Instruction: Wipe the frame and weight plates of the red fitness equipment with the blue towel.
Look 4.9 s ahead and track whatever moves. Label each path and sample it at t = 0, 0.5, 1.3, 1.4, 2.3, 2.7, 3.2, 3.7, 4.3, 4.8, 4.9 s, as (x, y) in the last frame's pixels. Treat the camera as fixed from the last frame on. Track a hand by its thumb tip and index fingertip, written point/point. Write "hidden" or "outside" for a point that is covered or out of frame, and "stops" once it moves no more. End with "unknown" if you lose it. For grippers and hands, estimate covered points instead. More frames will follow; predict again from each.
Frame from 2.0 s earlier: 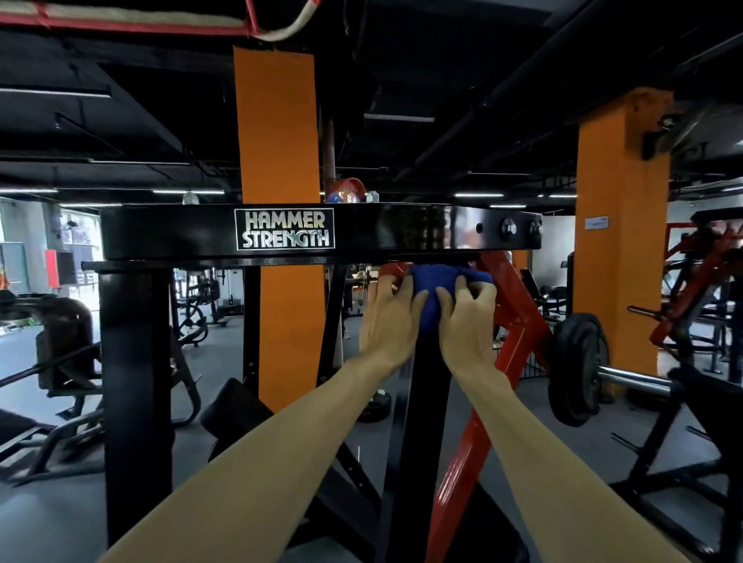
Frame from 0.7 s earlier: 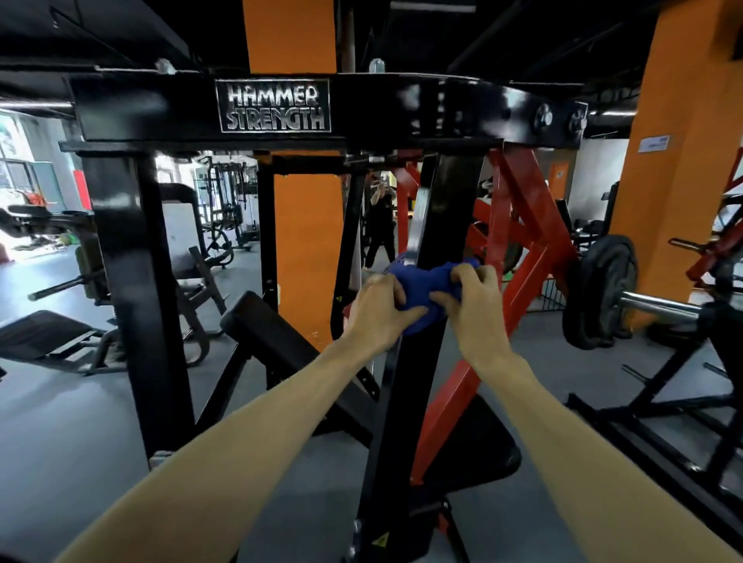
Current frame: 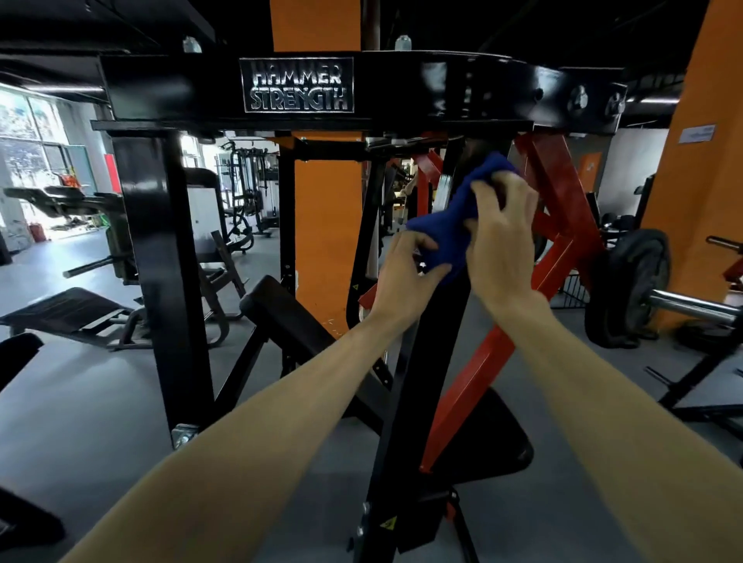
blue towel: (455, 221) (415, 274) (425, 267) (438, 226) (412, 418) (421, 384) (399, 485) (395, 489) (377, 548) outside outside
left hand: (446, 268)/(432, 249) (420, 365)/(394, 345) (396, 406)/(394, 399) (394, 407)/(393, 400) (358, 443)/(374, 428) (362, 447)/(379, 430) (357, 474)/(373, 462) (351, 502)/(372, 489) (354, 557)/(363, 517) outside/(366, 562) outside
right hand: (475, 217)/(482, 182) (405, 313)/(413, 291) (407, 313)/(414, 261) (408, 274)/(426, 226) (376, 424)/(427, 409) (384, 387)/(435, 375) (367, 499)/(402, 481) (368, 497)/(401, 481) (352, 558)/(380, 550) outside outside

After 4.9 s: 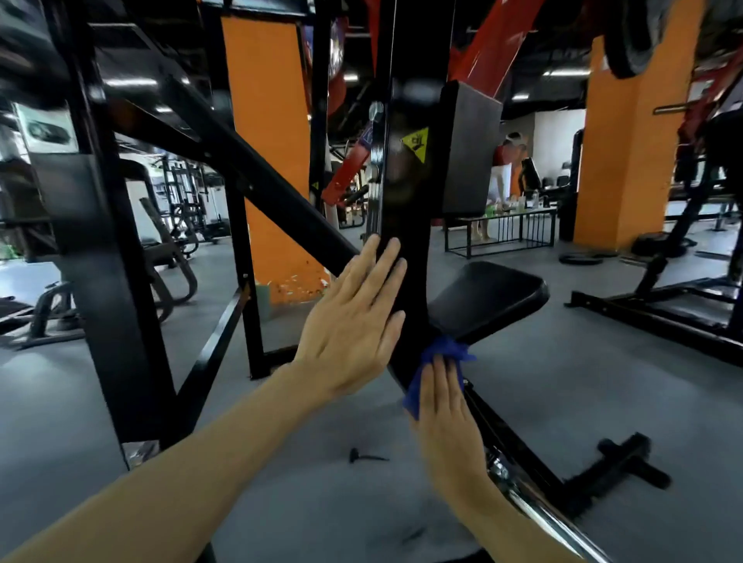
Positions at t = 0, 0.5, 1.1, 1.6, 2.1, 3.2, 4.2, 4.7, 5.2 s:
blue towel: (434, 366) (484, 436) (470, 462) (223, 405) (118, 344) (86, 206) (177, 508) (191, 544) outside
left hand: (401, 307)/(397, 255) (422, 330)/(402, 267) (426, 426)/(437, 377) (119, 413)/(129, 343) (18, 285)/(74, 216) outside/(28, 181) (181, 491)/(189, 457) (184, 516)/(194, 487) (179, 519)/(195, 495)
right hand: (407, 419)/(432, 362) (463, 484)/(496, 439) (451, 499)/(481, 453) (193, 434)/(234, 380) (70, 366)/(152, 311) (43, 212)/(125, 161) (168, 522)/(194, 467) outside/(198, 516) outside/(206, 545)

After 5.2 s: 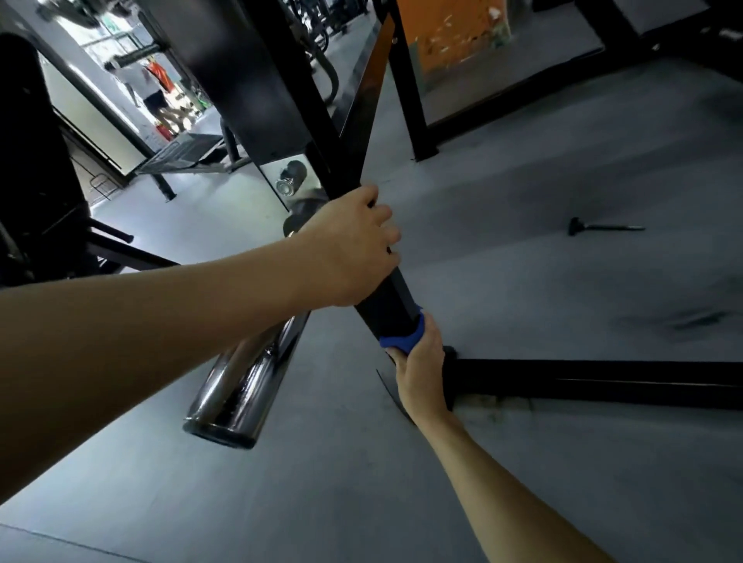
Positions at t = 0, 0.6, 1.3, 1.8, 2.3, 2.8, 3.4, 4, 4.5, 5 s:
blue towel: (405, 339) (428, 370) (438, 410) (460, 373) (597, 374) (523, 373) (533, 385) (474, 376) (449, 385) (649, 381)
left hand: (372, 275)/(386, 250) (427, 348)/(430, 333) (422, 346)/(422, 335) (417, 341)/(405, 336) (411, 341)/(416, 330) (449, 352)/(444, 339) (453, 381)/(461, 352) (421, 353)/(422, 329) (415, 353)/(417, 334) (428, 358)/(424, 340)
right hand: (385, 347)/(410, 306) (434, 385)/(444, 352) (456, 418)/(426, 391) (426, 398)/(443, 349) (603, 408)/(587, 354) (533, 393)/(507, 355) (528, 370)/(525, 362) (477, 340)/(471, 345) (463, 398)/(454, 360) (657, 441)/(670, 382)

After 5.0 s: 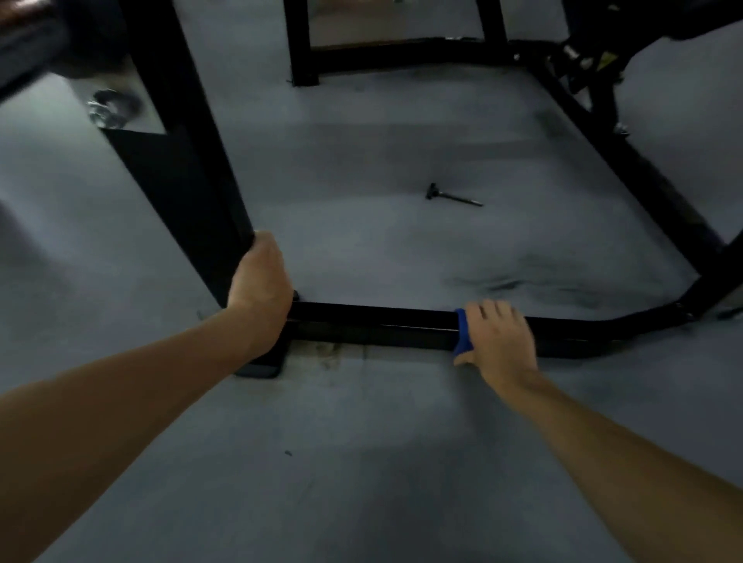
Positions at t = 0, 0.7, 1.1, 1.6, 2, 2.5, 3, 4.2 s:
blue towel: (467, 332) (637, 323) (641, 330) (679, 333) (579, 374) outside outside outside
left hand: (264, 295)/(262, 275) (504, 367)/(530, 305) (505, 370)/(529, 310) (498, 363)/(530, 308) (505, 373)/(522, 309) outside outside outside
right hand: (463, 383)/(481, 332) (598, 363)/(642, 317) (600, 314)/(655, 329) (667, 306)/(692, 321) (607, 348)/(599, 347) outside outside outside

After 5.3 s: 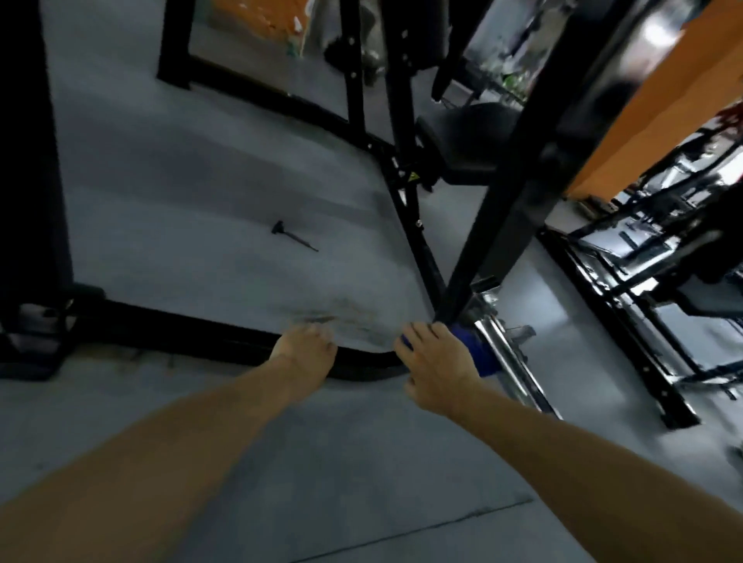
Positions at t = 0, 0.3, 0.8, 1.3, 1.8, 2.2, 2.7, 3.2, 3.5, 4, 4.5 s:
blue towel: (470, 348) (408, 323) (411, 335) (416, 334) (429, 306) (458, 256) (557, 78) (585, 43) hidden (701, 6) outside
left hand: (317, 363)/(326, 343) (339, 406)/(350, 349) (357, 393)/(365, 343) (357, 393)/(366, 344) (338, 391)/(347, 345) (359, 335)/(382, 288) (471, 136)/(481, 120) outside outside outside outside
right hand: (401, 369)/(401, 333) (389, 347)/(383, 334) (410, 355)/(408, 349) (418, 356)/(418, 343) (431, 341)/(421, 317) (460, 290)/(442, 268) (582, 104)/(553, 80) (517, 138)/outside unknown

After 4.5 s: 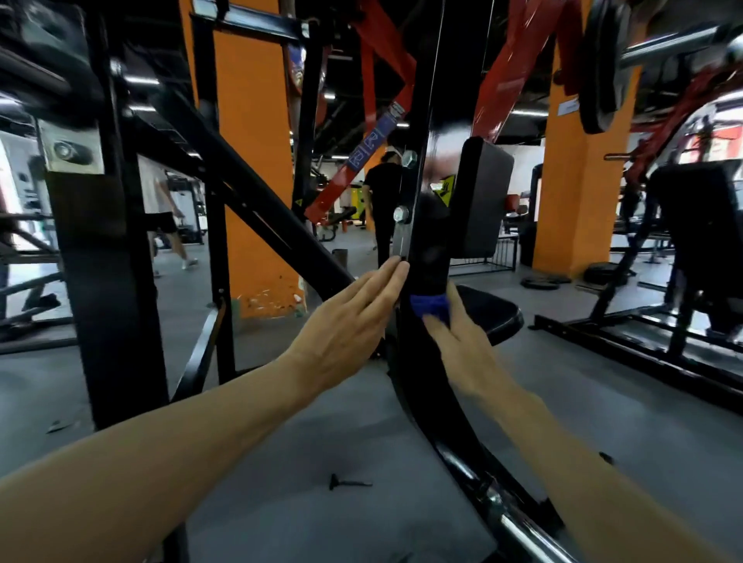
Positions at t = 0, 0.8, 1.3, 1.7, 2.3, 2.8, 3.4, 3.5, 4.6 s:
blue towel: (431, 306) (456, 444) (493, 491) (508, 516) (527, 523) (544, 507) (572, 491) (587, 476) (554, 484)
left hand: (377, 307)/(391, 266) (462, 408)/(446, 384) (516, 471)/(503, 454) (521, 500)/(505, 494) (514, 527)/(516, 506) (519, 538)/(518, 522) (528, 543)/(540, 499) (531, 543)/(543, 496) (525, 543)/(529, 505)
right hand: (424, 314)/(419, 285) (459, 434)/(443, 408) (499, 483)/(480, 469) (518, 523)/(501, 506) (537, 557)/(518, 518) (538, 529)/(534, 514) (548, 486)/(578, 490) (565, 470)/(594, 473) (548, 492)/(544, 489)

